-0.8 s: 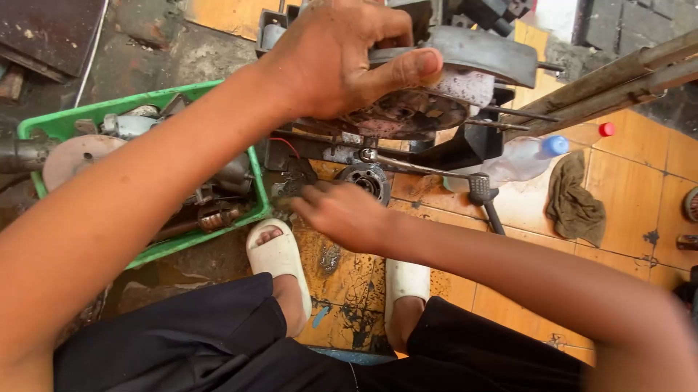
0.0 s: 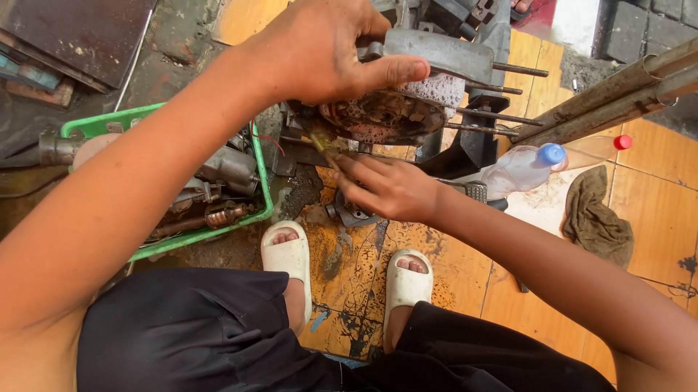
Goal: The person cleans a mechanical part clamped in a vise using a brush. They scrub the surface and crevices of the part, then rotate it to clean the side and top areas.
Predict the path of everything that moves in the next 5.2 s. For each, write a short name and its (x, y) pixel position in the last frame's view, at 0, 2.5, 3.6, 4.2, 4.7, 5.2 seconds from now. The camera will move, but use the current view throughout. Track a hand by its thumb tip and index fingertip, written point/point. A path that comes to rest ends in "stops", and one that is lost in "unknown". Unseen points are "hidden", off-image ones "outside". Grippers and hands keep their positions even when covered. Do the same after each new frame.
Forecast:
paintbrush with wooden black-tipped handle: (330, 156) (317, 146) (345, 153) (368, 186) (379, 192) (376, 194)
left hand: (423, 71)/(359, 41) (416, 69)/(347, 48) (364, 77)/(321, 69) (312, 109)/(294, 110) (304, 92)/(297, 97) (298, 90)/(302, 86)
right hand: (350, 186)/(340, 178) (325, 185)/(317, 159) (353, 188)/(344, 166) (367, 211)/(364, 196) (378, 215)/(374, 201) (378, 218)/(375, 208)

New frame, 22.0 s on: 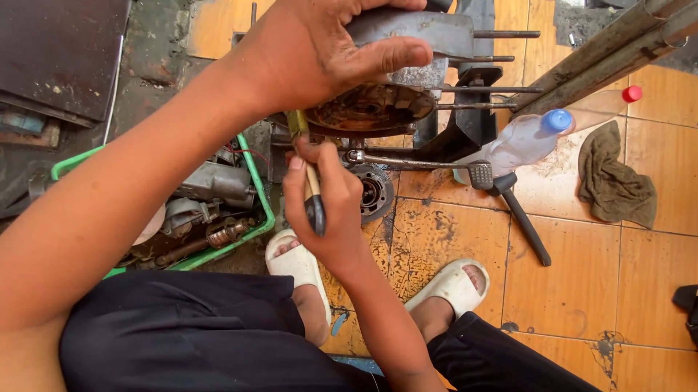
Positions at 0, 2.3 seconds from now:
paintbrush with wooden black-tipped handle: (309, 169) (354, 168)
left hand: (419, 59)/(413, 10) (387, 47)/outside
right hand: (293, 164)/(297, 162) (352, 173)/(351, 160)

